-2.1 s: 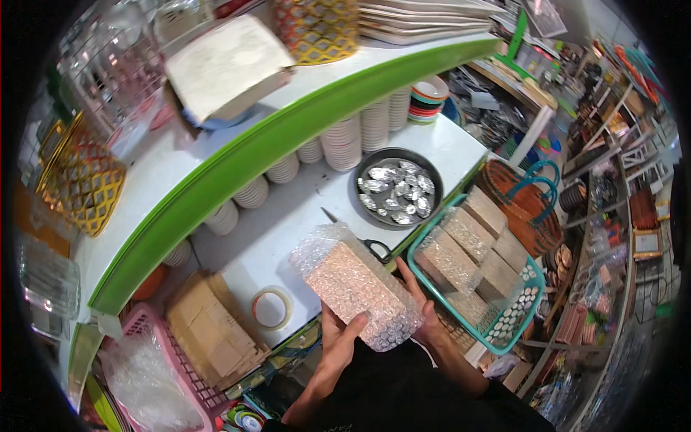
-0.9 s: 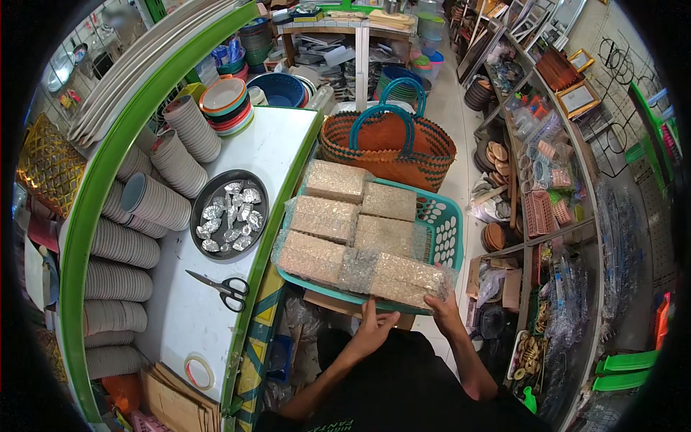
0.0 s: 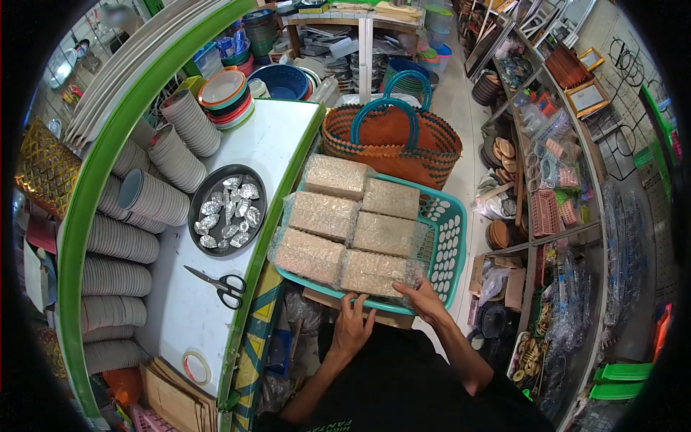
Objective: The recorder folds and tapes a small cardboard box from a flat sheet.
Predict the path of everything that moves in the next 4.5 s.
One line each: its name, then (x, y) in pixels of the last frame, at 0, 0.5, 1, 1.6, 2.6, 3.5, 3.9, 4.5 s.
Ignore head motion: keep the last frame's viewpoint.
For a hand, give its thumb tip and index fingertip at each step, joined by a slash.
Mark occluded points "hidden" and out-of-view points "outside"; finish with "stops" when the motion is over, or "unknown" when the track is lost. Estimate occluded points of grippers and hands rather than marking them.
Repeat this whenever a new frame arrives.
left hand: (374, 311)/(364, 294) (377, 314)/(361, 292) (376, 314)/(363, 292) (341, 311)/(342, 302) (237, 379)/(226, 370) (236, 390)/(220, 386) (230, 400)/(218, 398) (230, 394)/(220, 393)
right hand: (394, 283)/(400, 267) (391, 283)/(398, 270) (391, 284)/(402, 269) (408, 278)/(423, 258) (216, 356)/(218, 358) (201, 398)/(180, 373) (194, 414)/(171, 394) (193, 400)/(179, 390)

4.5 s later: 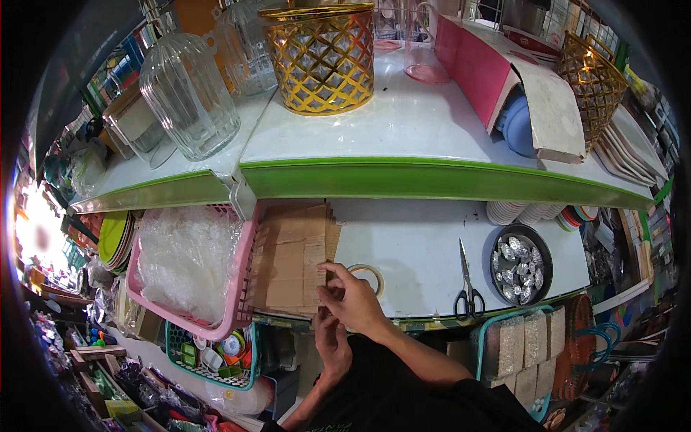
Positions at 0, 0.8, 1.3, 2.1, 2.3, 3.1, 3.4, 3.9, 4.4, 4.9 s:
small folding cardboard box: (294, 259) (319, 261) (368, 263) (418, 262) (409, 262) (420, 280) (419, 272) (426, 271) stops
left hand: (340, 323)/(338, 314) (349, 315)/(358, 310) (370, 309)/(375, 316) (379, 278)/(380, 272) (370, 278)/(371, 271) (381, 298)/(371, 273) (384, 302)/(370, 273) (394, 304)/(390, 286) (396, 303)/(394, 280) (397, 296)/(395, 280)
right hand: (320, 291)/(321, 268) (359, 276)/(356, 265) (405, 289)/(420, 267) (466, 276)/(468, 270) (455, 272)/(459, 264) (455, 276)/(453, 266) (444, 270)/(449, 263) (467, 286)/(454, 261) (465, 291)/(456, 262) (462, 292)/(455, 269)

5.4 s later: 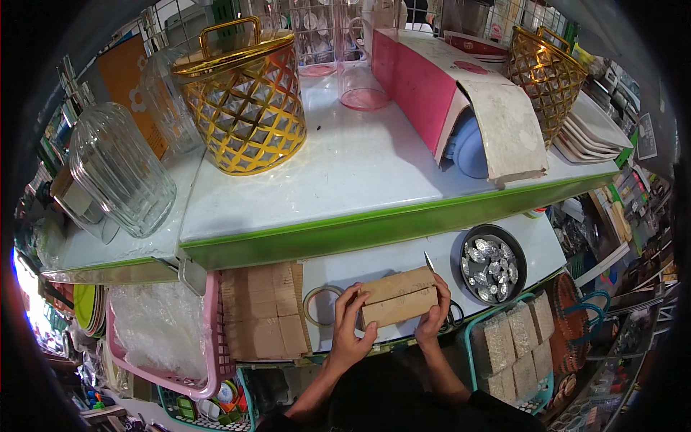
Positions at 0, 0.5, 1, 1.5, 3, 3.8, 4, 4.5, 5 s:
roll of clear tape: (323, 306) (323, 306) (323, 306) (326, 306) (371, 333) (365, 332) (364, 332) (356, 331) (352, 330)
left hand: (375, 322)/(366, 296) (377, 323)/(365, 299) (381, 324)/(363, 296) (344, 331)/(344, 305) (388, 361)/(369, 345) (383, 356)/(379, 348) (379, 358)/(374, 350) (375, 352)/(371, 346) (375, 352)/(368, 348)
right hand: (435, 306)/(430, 280) (435, 304)/(428, 282) (420, 300)/(425, 287) (399, 313)/(424, 284) (382, 358)/(372, 339) (380, 349)/(366, 342) (377, 352)/(361, 339) (373, 351)/(357, 342) (372, 347)/(358, 338)

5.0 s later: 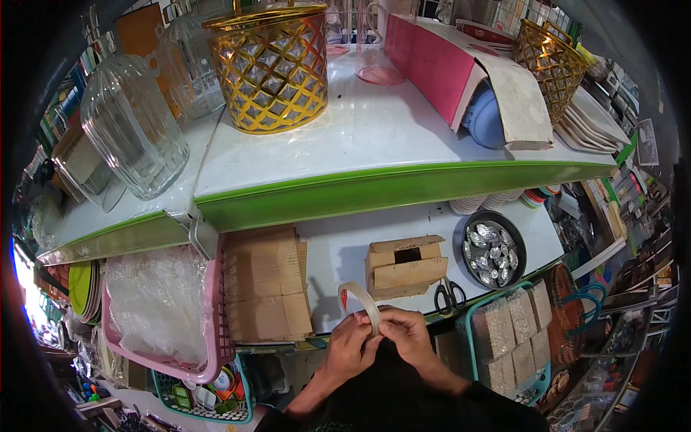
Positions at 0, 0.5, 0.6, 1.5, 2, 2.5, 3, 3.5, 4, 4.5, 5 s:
left hand: (381, 332)/(375, 327) (381, 336)/(376, 329) (382, 334)/(377, 327) (383, 334)/(376, 328) (380, 336)/(374, 330) (390, 340)/(367, 336) (376, 327)/(359, 332) (382, 334)/(357, 332) (378, 332)/(354, 330) (364, 326)/(358, 329) (369, 333)/(357, 336)
right hand: (379, 326)/(364, 317) (392, 325)/(389, 312) (391, 321)/(391, 313) (386, 319)/(389, 314) (381, 319)/(384, 313) (372, 322)/(376, 312) (366, 321)/(375, 310) (363, 319)/(372, 310) (361, 323)/(368, 310) (367, 314)/(371, 306) (377, 307)/(381, 303)

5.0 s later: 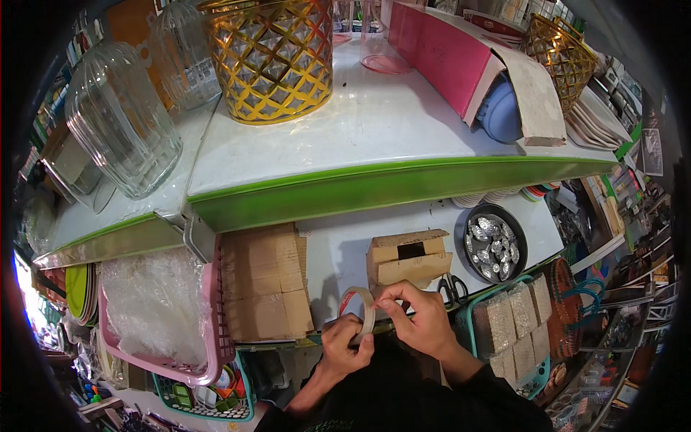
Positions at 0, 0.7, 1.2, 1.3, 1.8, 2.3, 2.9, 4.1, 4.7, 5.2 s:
black-handled scissors: (450, 282) (450, 282) (450, 282) (450, 282) (450, 282) (450, 282) (450, 282) (447, 283) (488, 301) (415, 319)
left hand: (372, 330)/(360, 333) (372, 342)/(355, 342) (374, 315)/(356, 293) (374, 313)/(358, 293) (373, 318)/(357, 295) (378, 320)/(361, 294) (380, 323)/(367, 295) (356, 310)/(357, 309) (336, 293)/(340, 295) (339, 293)/(343, 297)
right hand: (381, 304)/(384, 300) (383, 301)/(387, 293) (376, 309)/(380, 302) (378, 309)/(380, 302) (382, 312)/(376, 298) (384, 318)/(384, 311) (388, 326)/(386, 317) (445, 295)/(456, 281) (478, 313)/(489, 286) (441, 341)/(435, 310)

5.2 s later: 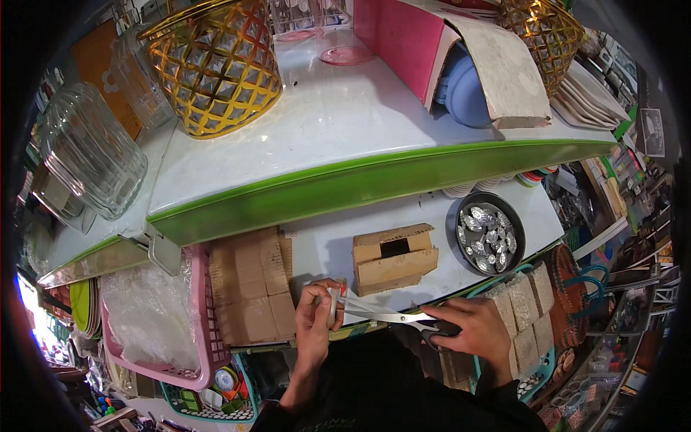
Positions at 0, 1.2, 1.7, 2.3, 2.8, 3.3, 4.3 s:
roll of clear tape: (336, 305) (319, 287) stops
black-handled scissors: (403, 319) (435, 280) (446, 271) (438, 277) stops
left hand: (324, 295)/(329, 298) (363, 313)/(333, 276) (371, 322)/(346, 281) (371, 323)/(345, 282) (383, 327)/(339, 277) (402, 337)/(360, 276) (363, 271)/(354, 238)
right hand: (433, 339)/(425, 308) (444, 311)/(444, 279) (446, 291)/(457, 274) (436, 286)/(447, 266) (445, 283)/(449, 269) (397, 318)/(395, 307) (426, 275)/(427, 270)

